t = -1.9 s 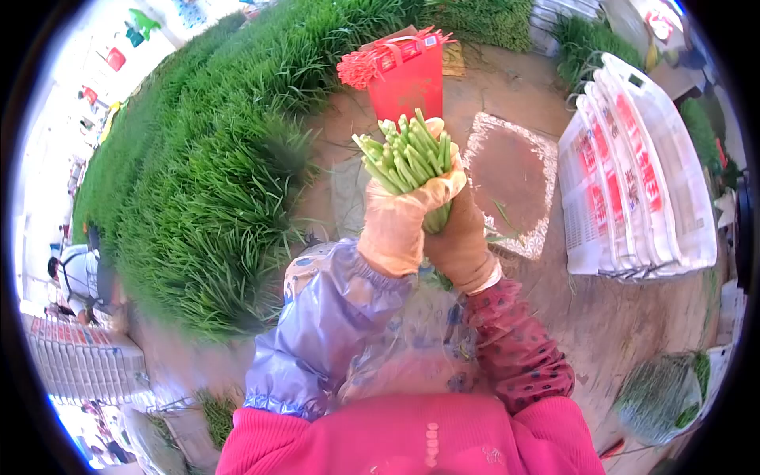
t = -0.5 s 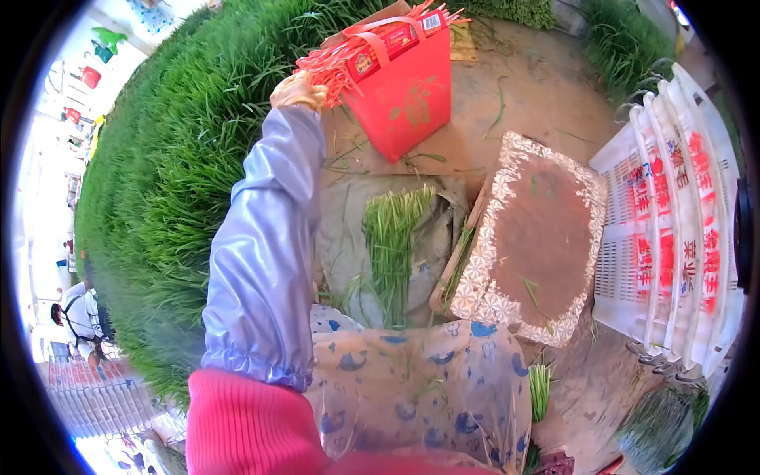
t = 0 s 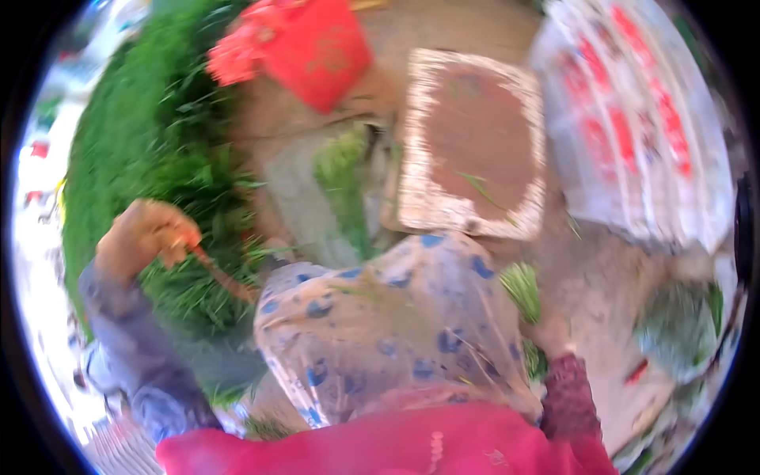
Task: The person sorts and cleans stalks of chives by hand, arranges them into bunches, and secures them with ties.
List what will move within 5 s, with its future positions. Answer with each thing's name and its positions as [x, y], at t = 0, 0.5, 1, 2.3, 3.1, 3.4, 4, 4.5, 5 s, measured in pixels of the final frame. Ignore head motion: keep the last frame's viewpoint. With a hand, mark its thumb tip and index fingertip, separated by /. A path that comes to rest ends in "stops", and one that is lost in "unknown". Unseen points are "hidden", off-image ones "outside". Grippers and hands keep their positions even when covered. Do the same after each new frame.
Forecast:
bunch of green chives: [526, 311] [535, 331] [524, 211] [491, 148] [485, 151] [492, 152] [498, 147] stops
red plastic tie: [216, 271] [462, 172] [455, 179] stops
bunch of green chives: hidden hidden hidden hidden [295, 224] [290, 232] [292, 230] [300, 224] [324, 201]
left hand: [184, 237]/[191, 239] [475, 102]/[473, 94] [324, 170]/[307, 156] [338, 167]/[314, 171] [303, 218]/[273, 221] [298, 223]/[272, 229] [301, 222]/[274, 231] [304, 218]/[283, 230] [328, 211]/[299, 197]
right hand: [526, 327]/[535, 302] [539, 340]/[555, 316] [538, 234]/[550, 193] [468, 165]/[483, 140] [464, 164]/[476, 134] [487, 170]/[484, 129] [301, 205]/[291, 194] [308, 220]/[292, 211] [310, 196]/[315, 192]

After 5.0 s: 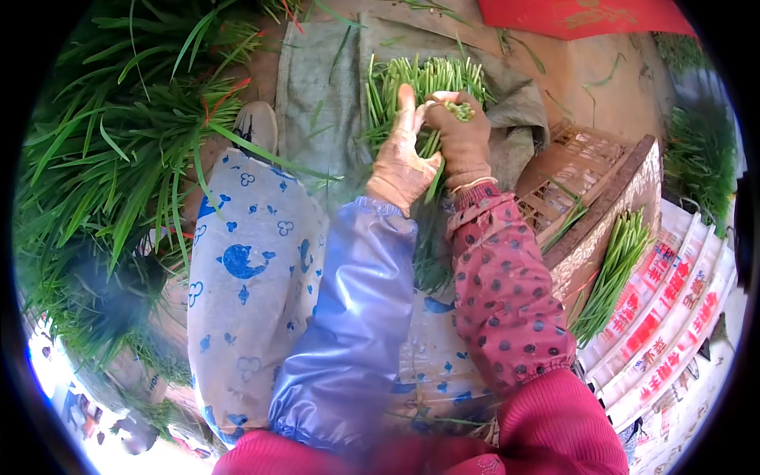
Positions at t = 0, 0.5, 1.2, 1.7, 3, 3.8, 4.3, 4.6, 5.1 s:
bunch of green chives: [442, 131] [445, 148] [427, 185] [636, 244] outside [652, 418] [652, 440] [640, 447] outside
left hand: [438, 154]/[411, 87] [425, 110]/[439, 88] [412, 150]/[442, 132] [321, 172]/[328, 146] outside/[581, 450] [620, 414]/[640, 393] [640, 441]/[674, 391] outside/[612, 458] outside/[538, 467]
right hand: [430, 103]/[434, 101] [452, 111]/[460, 104] [436, 155]/[445, 141] unknown

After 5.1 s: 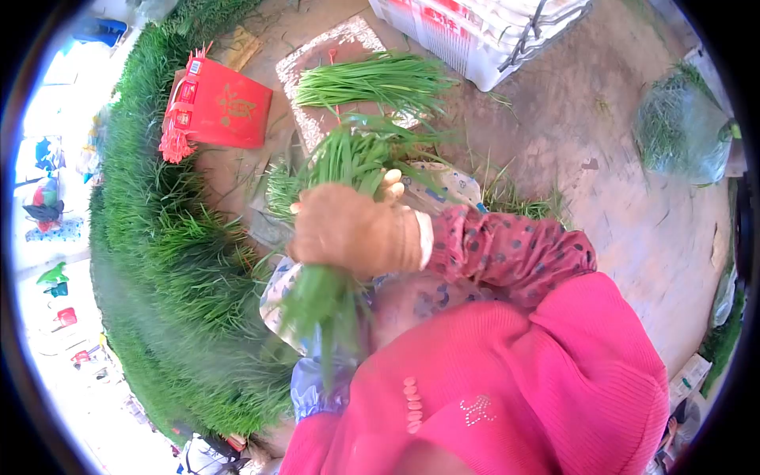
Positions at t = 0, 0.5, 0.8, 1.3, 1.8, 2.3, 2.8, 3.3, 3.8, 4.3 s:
bunch of green chives: [338, 214] [308, 164] [368, 161] [410, 213] [404, 233] [402, 222] [399, 206] [401, 203] [389, 206] [385, 217]
loose chive leaf scraps: hidden hidden hidden [498, 95] [558, 122] [489, 161] [471, 126] [486, 109] hidden hidden
left hand: [387, 225]/[384, 175] [325, 213]/[359, 186] [364, 266]/[369, 230] [380, 303]/[380, 248] [364, 327]/[370, 283] [366, 307]/[367, 271] [360, 276]/[355, 234] [353, 279]/[353, 225] [348, 284]/[339, 235] [346, 291]/[340, 234]
right hand: [329, 249]/[322, 250] [386, 224]/[366, 208] [414, 129]/[361, 131] [476, 96]/[462, 91] [566, 85]/[554, 82] [474, 173]/[470, 171] [442, 175]/[460, 130] [494, 115]/[494, 112] [491, 136]/[499, 113] [478, 125]/[481, 122]

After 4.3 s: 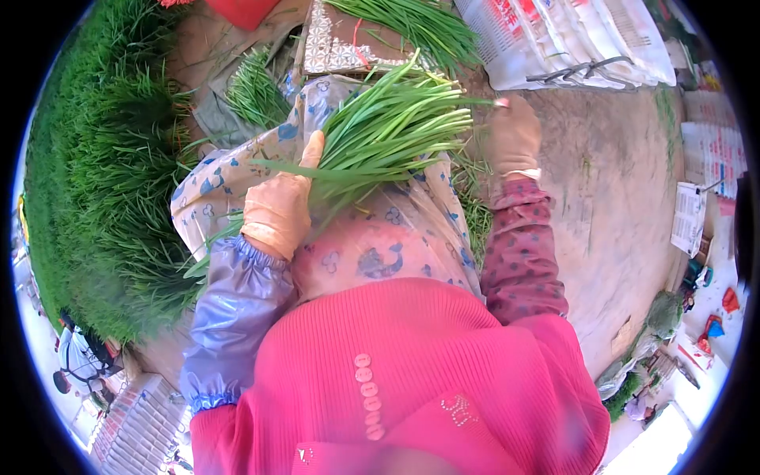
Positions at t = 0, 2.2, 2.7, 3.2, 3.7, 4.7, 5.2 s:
bunch of green chives: [374, 137] [378, 162] [363, 152] [356, 152] [350, 151] [335, 145] [361, 160]
left hand: [290, 201]/[315, 132] [301, 222]/[301, 163] [291, 235]/[295, 202] [295, 240]/[306, 207] [294, 237]/[300, 204] [287, 239]/[292, 225] [292, 240]/[306, 197]
right hand: [501, 106]/[504, 106] [465, 95]/[421, 90] [566, 61]/[541, 49] [490, 54]/[478, 31] [436, 140]/[423, 72] [441, 139]/[454, 89] [472, 92]/[459, 72]

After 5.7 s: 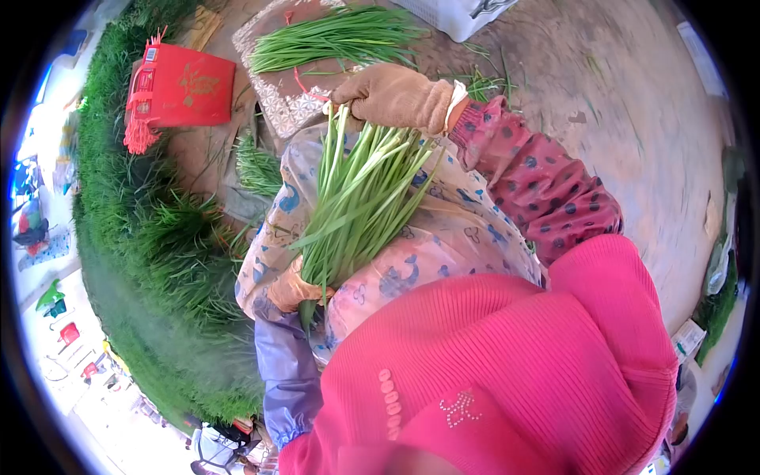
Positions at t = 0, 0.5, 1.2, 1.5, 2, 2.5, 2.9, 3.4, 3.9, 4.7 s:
bunch of green chives: [356, 199] [323, 195] [235, 192] [313, 194] [331, 216] [331, 183] [327, 179] [331, 181] [332, 180] [333, 170]
left hand: [332, 297]/[326, 250] [320, 296]/[330, 273] [274, 302]/[291, 268] [317, 319]/[309, 258] [259, 279]/[214, 243] [367, 190]/[303, 137] [328, 187]/[299, 144] [330, 185]/[321, 159] [332, 184]/[319, 155] [361, 219]/[277, 154]
right hand: [351, 109]/[335, 110] [396, 99]/[379, 84] [329, 151]/[345, 185] [289, 131]/[249, 152] [325, 116]/[287, 155] [335, 93]/[298, 134] [379, 80]/[309, 117] [363, 89]/[361, 89] [387, 93]/[387, 73] [319, 85]/[311, 76]

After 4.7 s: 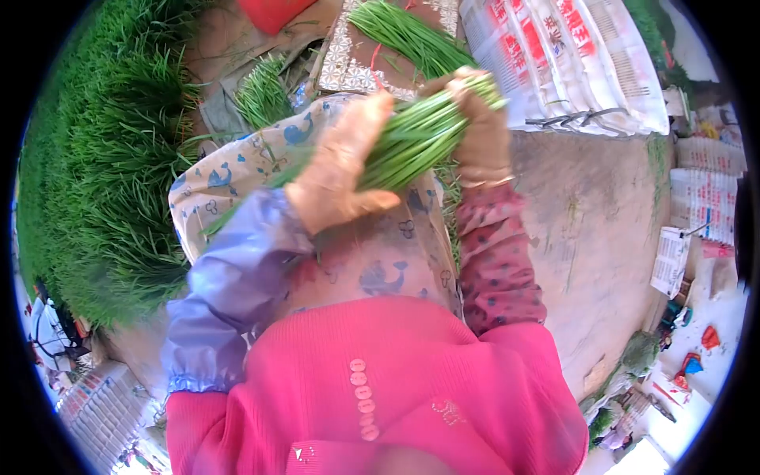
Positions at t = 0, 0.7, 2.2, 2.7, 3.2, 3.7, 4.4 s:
bunch of green chives: [398, 148] [522, 107] [367, 114] [382, 116] [391, 106] [449, 126] [442, 114]
single chive stalk: hidden hidden hidden hidden [440, 63] [430, 33] outside
left hand: [400, 204]/[385, 98] [330, 186]/outside [367, 79]/[361, 59] [359, 79]/[367, 63] [378, 66]/[382, 59] [468, 95]/[466, 95] [453, 86]/[455, 88]
right hand: [454, 86]/[453, 74] [540, 36]/outside [368, 134]/[377, 86] [448, 65]/[444, 63] [440, 65]/[443, 65] [440, 32]/[438, 30] outside

